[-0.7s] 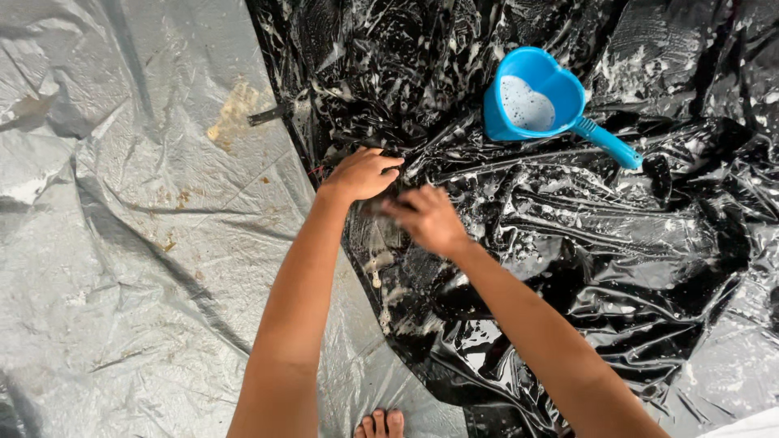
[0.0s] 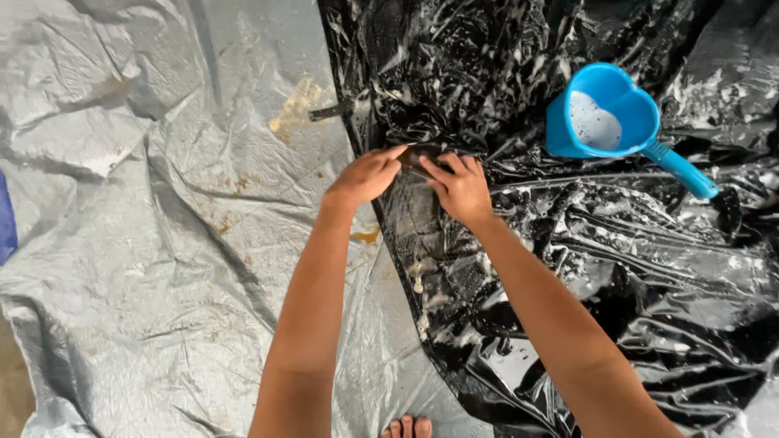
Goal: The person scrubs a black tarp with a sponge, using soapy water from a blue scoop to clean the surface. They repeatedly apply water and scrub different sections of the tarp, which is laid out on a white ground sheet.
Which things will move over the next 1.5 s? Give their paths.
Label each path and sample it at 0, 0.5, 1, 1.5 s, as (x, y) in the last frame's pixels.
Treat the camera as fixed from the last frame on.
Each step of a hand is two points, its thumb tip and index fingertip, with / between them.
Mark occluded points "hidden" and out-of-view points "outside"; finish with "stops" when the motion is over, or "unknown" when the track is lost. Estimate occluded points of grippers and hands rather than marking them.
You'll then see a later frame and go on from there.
dark brown scrubbing sponge: (422, 159) (373, 240) (401, 217) (419, 150)
left hand: (389, 161)/(407, 145) (399, 141)/(401, 156) (380, 151)/(396, 152) (377, 190)/(367, 191)
right hand: (428, 179)/(421, 162) (388, 247)/(368, 238) (413, 228)/(399, 219) (421, 170)/(422, 149)

